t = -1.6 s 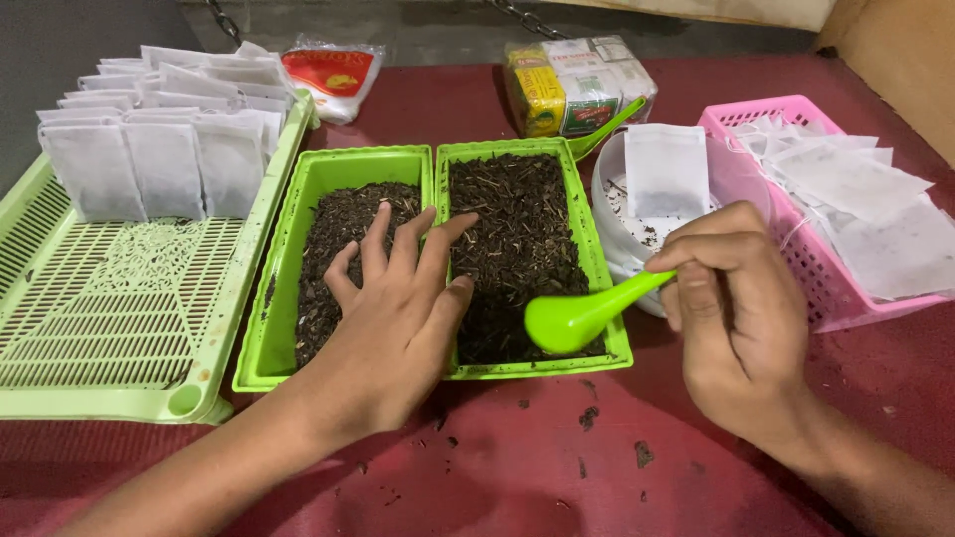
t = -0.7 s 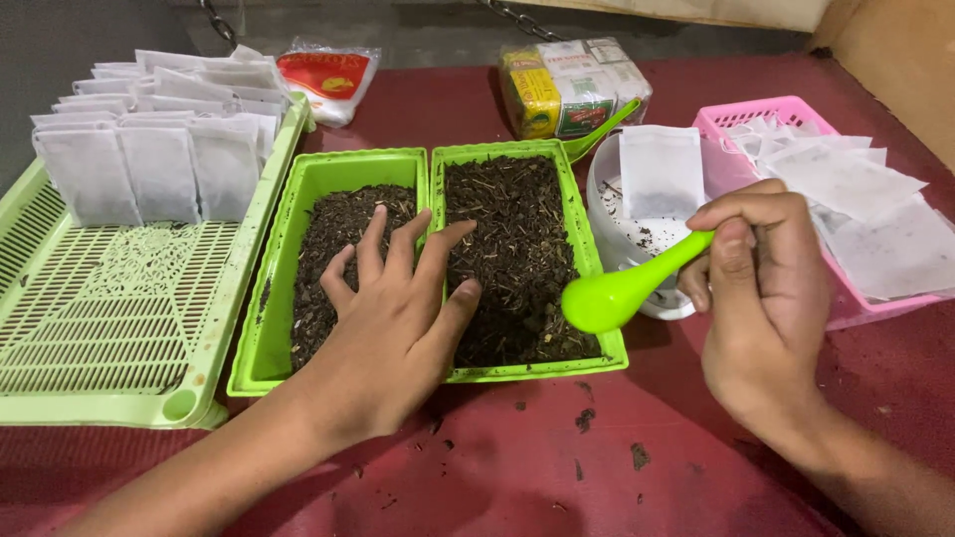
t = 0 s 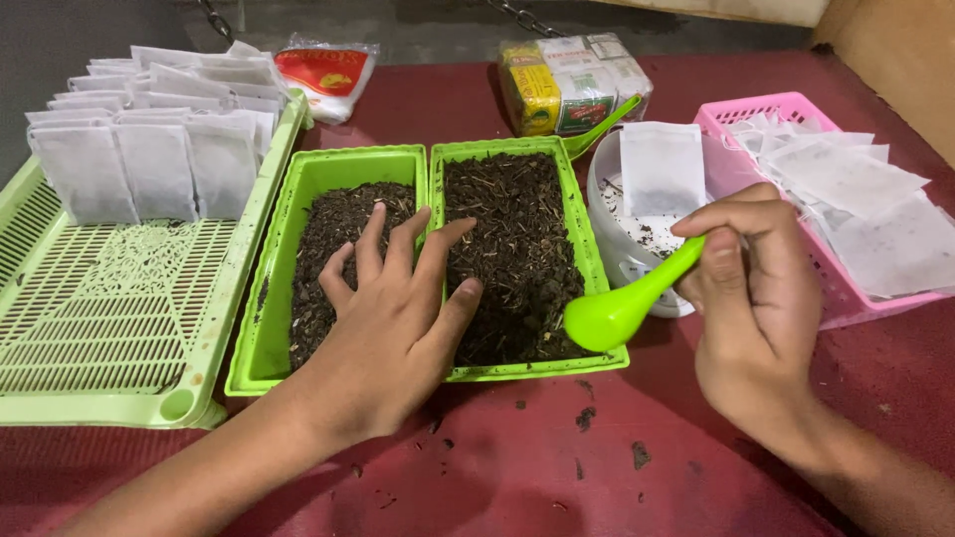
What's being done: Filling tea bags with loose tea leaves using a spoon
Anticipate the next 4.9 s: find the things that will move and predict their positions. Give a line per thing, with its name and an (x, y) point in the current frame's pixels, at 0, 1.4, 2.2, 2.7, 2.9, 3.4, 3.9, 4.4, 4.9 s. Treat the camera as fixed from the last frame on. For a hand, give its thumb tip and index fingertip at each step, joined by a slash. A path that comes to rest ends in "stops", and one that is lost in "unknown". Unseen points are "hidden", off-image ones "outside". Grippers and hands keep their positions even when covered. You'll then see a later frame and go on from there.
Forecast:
green plastic spoon: (630, 303) (660, 309) (691, 305) (667, 301) (649, 293) (682, 306) (637, 273) (682, 286) (608, 288)
right hand: (718, 234)/(685, 235) (746, 223)/(711, 229) (798, 223)/(767, 224) (771, 228)/(730, 224) (748, 227)/(710, 217) (775, 211)/(732, 207) (738, 221)/(707, 202) (764, 217)/(740, 200) (659, 249)/(658, 228)

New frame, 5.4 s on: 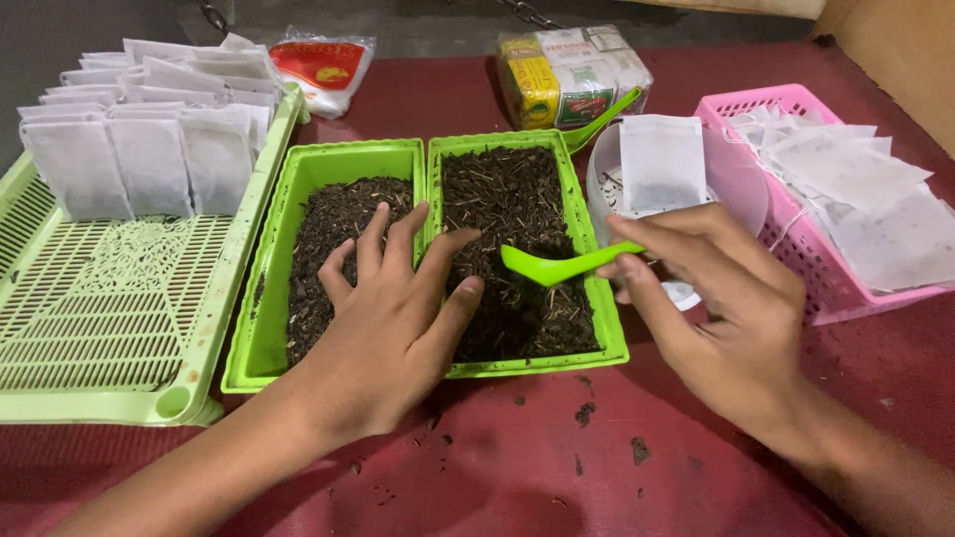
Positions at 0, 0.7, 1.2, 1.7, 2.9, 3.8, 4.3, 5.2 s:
green plastic spoon: (570, 265) (560, 293) (565, 258) (534, 260) (522, 273) (516, 252) (529, 241) (535, 240)
left hand: (467, 284)/(480, 241) (469, 283)/(481, 236) (471, 284)/(479, 236) (469, 282)/(476, 220) (469, 272)/(440, 181) (438, 257)/(434, 190) (433, 253)/(440, 195) (439, 262)/(453, 229)
right hand: (626, 254)/(617, 219) (619, 288)/(594, 303) (623, 270)/(587, 267) (601, 296)/(578, 285) (595, 310)/(583, 298) (597, 314)/(570, 278) (592, 293)/(592, 287) (583, 293)/(584, 281)

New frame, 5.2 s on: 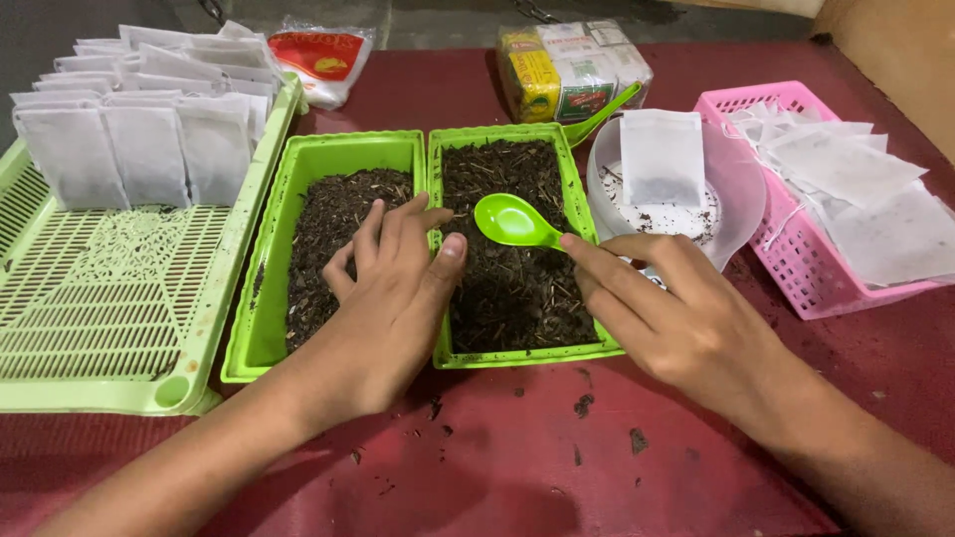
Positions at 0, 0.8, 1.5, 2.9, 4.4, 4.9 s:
filled white tea bag: (662, 158) (662, 158) (662, 158) (666, 158) (159, 165) (169, 171)
left hand: (444, 252)/(456, 221) (457, 258)/(461, 229) (465, 264)/(472, 205) (470, 263)/(479, 206) (142, 126)/(114, 144) (165, 184)/(115, 188)
right hand: (587, 285)/(588, 273) (594, 285)/(580, 261) (694, 185)/(705, 178) (695, 173)/(682, 179) (195, 169)/(179, 169) (236, 183)/(220, 194)

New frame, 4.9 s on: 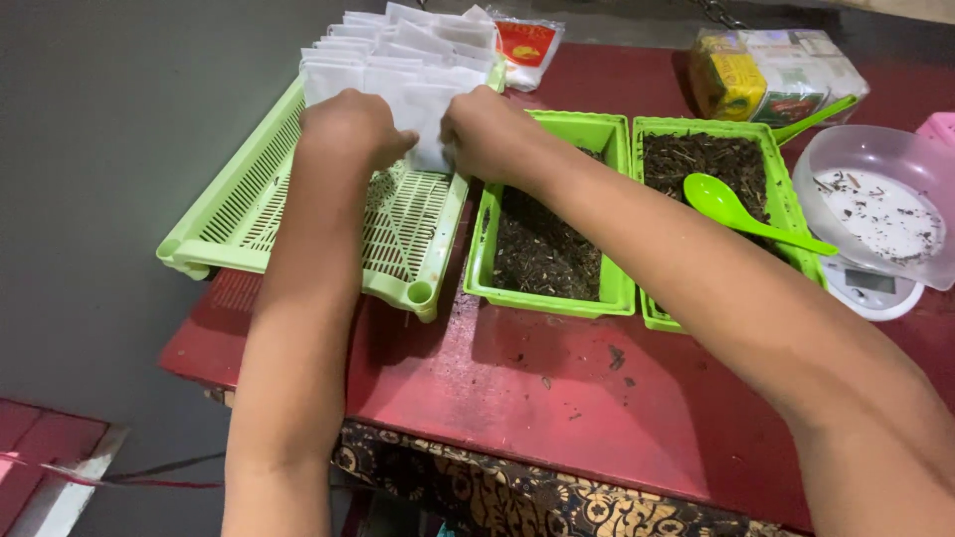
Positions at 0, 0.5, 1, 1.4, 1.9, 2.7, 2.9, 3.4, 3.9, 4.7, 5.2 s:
filled white tea bag: (422, 127) (443, 120) (469, 126) (463, 130) (455, 136) stops
empty white drawstring tea bag: hidden hidden hidden outside outside (916, 235) (865, 217) (819, 208) (820, 268) (805, 264) (787, 299)
left hand: (415, 138)/(373, 136) (453, 166)/(436, 177) (467, 151)/(435, 157) (615, 132)/(611, 101) outside (801, 242)/(816, 181) (820, 222)/(808, 198) (764, 187)/(758, 178) (780, 249)/(812, 249) (832, 325)/(874, 206) (791, 310)/(841, 260)
right hand: (468, 144)/(451, 153) (520, 96)/(496, 92) unknown

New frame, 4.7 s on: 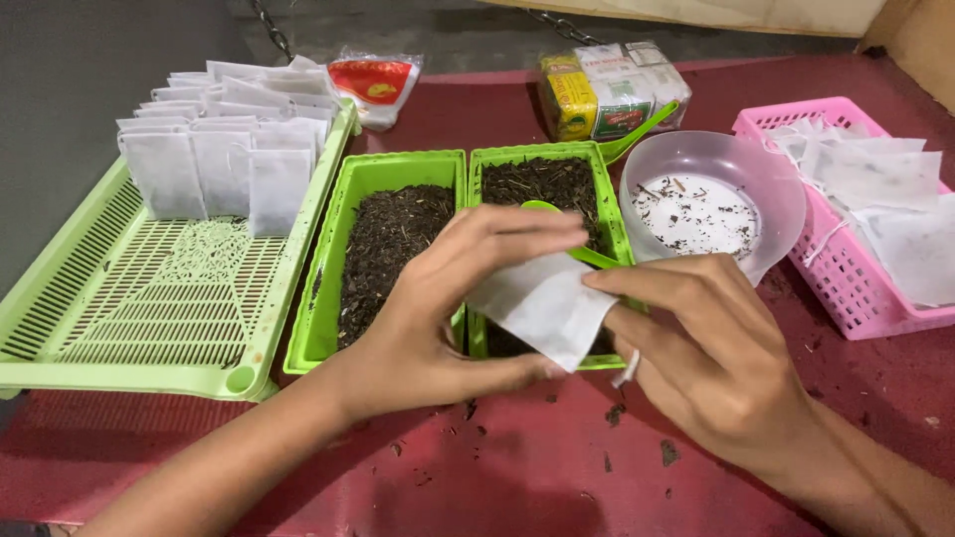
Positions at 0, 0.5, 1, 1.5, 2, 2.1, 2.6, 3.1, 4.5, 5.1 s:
green plastic spoon: (579, 248) (579, 248) (579, 248) (579, 248) (579, 248) (579, 248) (579, 248) (579, 248) (572, 245) (597, 233)
empty white drawstring tea bag: (546, 306) (546, 340) (536, 323) (538, 320) (548, 310) (546, 314) (562, 304) (562, 342) (520, 288) (495, 270)
left hand: (565, 371)/(579, 246) (546, 354)/(591, 292) (534, 352)/(588, 270) (539, 350)/(579, 246) (522, 341)/(572, 243) (525, 336)/(575, 256) (564, 353)/(567, 268) (568, 364)/(588, 261) (519, 328)/(536, 250) (492, 308)/(505, 222)
right hand: (608, 329)/(603, 307) (651, 317)/(604, 321) (603, 322)/(588, 294) (585, 335)/(559, 309) (600, 304)/(593, 289) (596, 309)/(590, 301) (610, 320)/(602, 318) (579, 345)/(586, 331) (624, 269)/(635, 258) (653, 238)/(675, 256)

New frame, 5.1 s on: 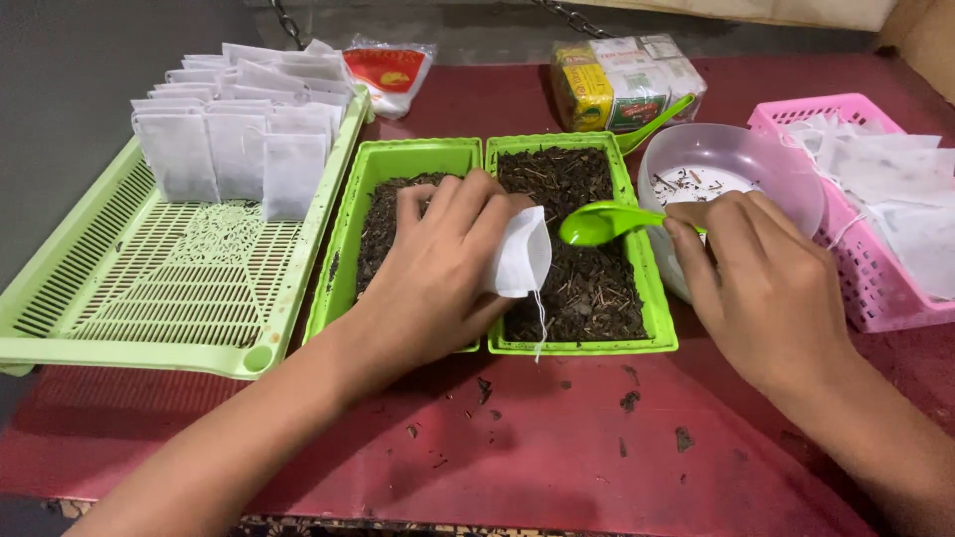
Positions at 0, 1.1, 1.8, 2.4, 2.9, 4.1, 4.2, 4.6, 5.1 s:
green plastic spoon: (619, 219) (620, 191) (625, 221) (607, 252) (615, 227) (614, 207) (614, 204) (606, 224) (608, 239)
left hand: (512, 292)/(530, 205) (517, 294)/(536, 207) (516, 291)/(534, 208) (519, 296)/(542, 198) (511, 295)/(527, 222) (509, 297)/(537, 226) stops
right hand: (677, 224)/(698, 242) (642, 217)/(656, 220) (669, 228)/(678, 246) (605, 292)/(609, 283) (648, 251)/(630, 242) (674, 254)/(611, 233) (677, 257)/(614, 225) (665, 267)/(603, 251) (643, 258)/(620, 247)

